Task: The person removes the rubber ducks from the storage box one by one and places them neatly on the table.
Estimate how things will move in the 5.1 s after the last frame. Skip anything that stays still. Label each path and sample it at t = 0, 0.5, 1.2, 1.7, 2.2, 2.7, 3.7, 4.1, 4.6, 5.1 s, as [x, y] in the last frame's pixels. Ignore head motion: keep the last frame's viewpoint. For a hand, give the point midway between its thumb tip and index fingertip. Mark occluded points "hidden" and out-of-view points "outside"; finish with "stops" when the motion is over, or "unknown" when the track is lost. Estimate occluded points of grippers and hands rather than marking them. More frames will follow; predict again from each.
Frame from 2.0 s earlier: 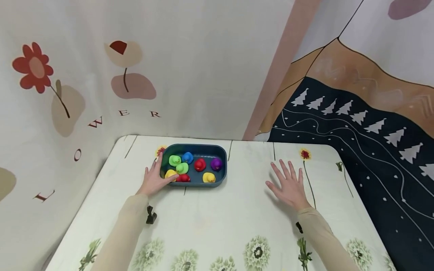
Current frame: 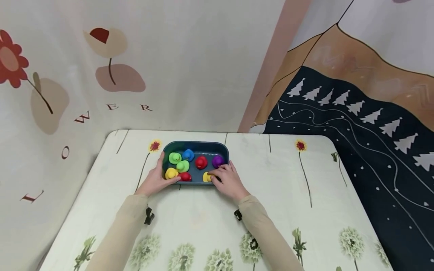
yellow rubber duck: [208, 177] [207, 178] [207, 175] [211, 170] [218, 166] [225, 162] [242, 160] [246, 158] stops
right hand: [203, 176] [200, 178] [199, 175] [203, 169] [212, 165] [220, 161] [238, 158] [242, 156] stops

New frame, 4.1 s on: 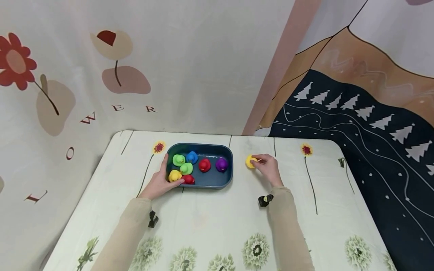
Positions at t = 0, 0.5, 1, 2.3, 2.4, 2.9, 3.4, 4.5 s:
right hand: [246, 159] [247, 155] [246, 157] [245, 158] [243, 159] [229, 163] [217, 166] [187, 175]

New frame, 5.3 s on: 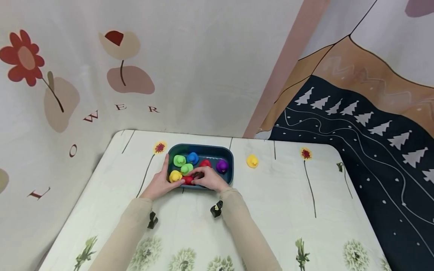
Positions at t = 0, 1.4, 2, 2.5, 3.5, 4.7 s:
red rubber duck: [189, 180] [195, 175] [208, 170] [222, 169] [245, 170] [266, 166]
right hand: [184, 179] [190, 173] [203, 170] [217, 169] [241, 169] [262, 164]

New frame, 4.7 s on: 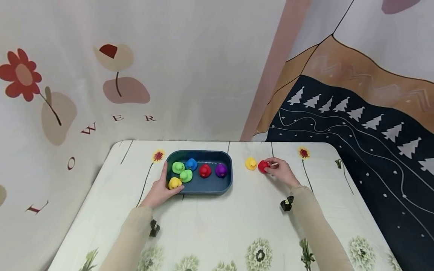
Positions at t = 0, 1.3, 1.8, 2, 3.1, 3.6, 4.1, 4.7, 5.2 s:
purple rubber duck: [221, 170] [221, 170] [221, 170] [221, 170] [221, 170] [221, 170] [218, 168] [213, 168] [211, 168]
right hand: [260, 165] [265, 161] [264, 159] [258, 160] [224, 171] [211, 168] [204, 165] [202, 169] [202, 169]

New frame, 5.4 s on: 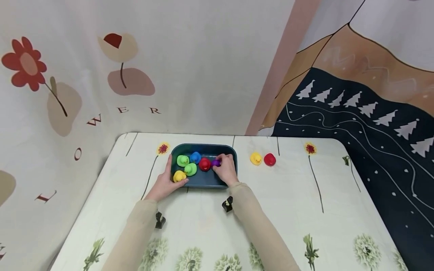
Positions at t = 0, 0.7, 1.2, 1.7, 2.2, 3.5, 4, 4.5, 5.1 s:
purple rubber duck: [216, 163] [214, 164] [220, 167] [234, 166] [246, 166] [285, 166] [288, 162] [285, 160] [284, 161]
right hand: [208, 163] [208, 162] [214, 166] [230, 165] [243, 165] [282, 164] [285, 160] [283, 158] [281, 161]

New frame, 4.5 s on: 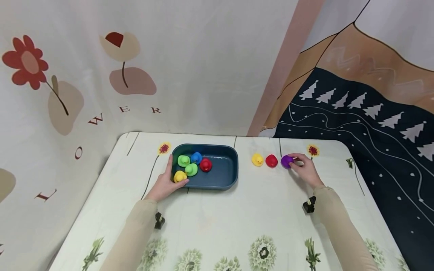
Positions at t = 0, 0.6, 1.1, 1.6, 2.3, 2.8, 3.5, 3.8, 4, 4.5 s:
right hand: [285, 160] [283, 162] [285, 158] [275, 160] [257, 171] [239, 178] [217, 180] [208, 181] [203, 181] [192, 177]

